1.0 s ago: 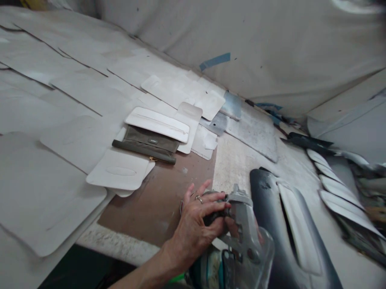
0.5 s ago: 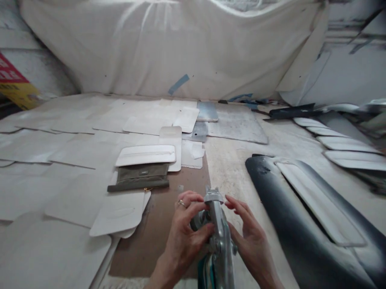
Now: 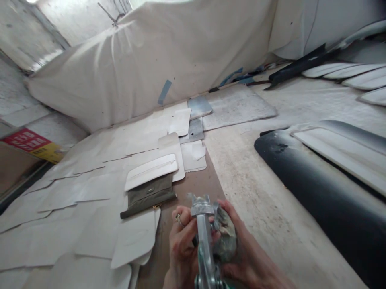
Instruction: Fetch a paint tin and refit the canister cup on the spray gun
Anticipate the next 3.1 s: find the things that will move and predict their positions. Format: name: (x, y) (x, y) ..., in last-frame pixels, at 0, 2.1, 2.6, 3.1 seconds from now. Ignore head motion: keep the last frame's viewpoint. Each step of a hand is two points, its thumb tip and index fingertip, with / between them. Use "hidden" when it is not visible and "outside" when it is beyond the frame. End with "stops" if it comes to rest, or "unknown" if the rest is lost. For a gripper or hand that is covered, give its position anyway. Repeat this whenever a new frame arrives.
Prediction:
metal spray gun with canister cup: (206, 245) (202, 235) stops
right hand: (216, 258)/(224, 203) (217, 234)/(216, 209) unknown

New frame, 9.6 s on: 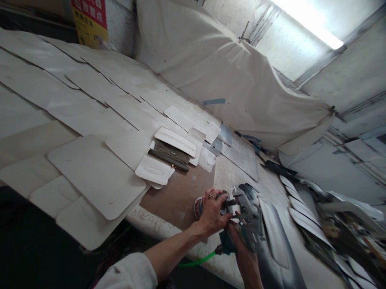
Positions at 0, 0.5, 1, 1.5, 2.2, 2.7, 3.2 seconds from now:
left hand: (234, 217)/(230, 198) (232, 218)/(229, 201) (231, 217)/(232, 200) (239, 207)/(234, 200) (239, 210)/(234, 199) stops

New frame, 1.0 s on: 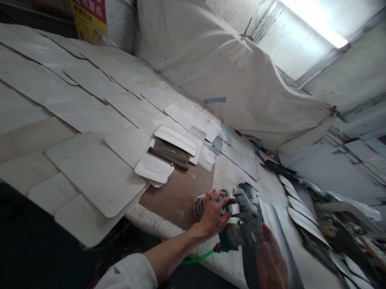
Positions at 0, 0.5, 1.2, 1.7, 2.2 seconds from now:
left hand: (231, 216)/(231, 199) (239, 206)/(234, 199) (239, 209)/(234, 198) stops
right hand: (262, 240)/(261, 226) (239, 203)/(242, 202) (241, 202)/(240, 202) (240, 202)/(242, 204) (239, 204)/(242, 205)

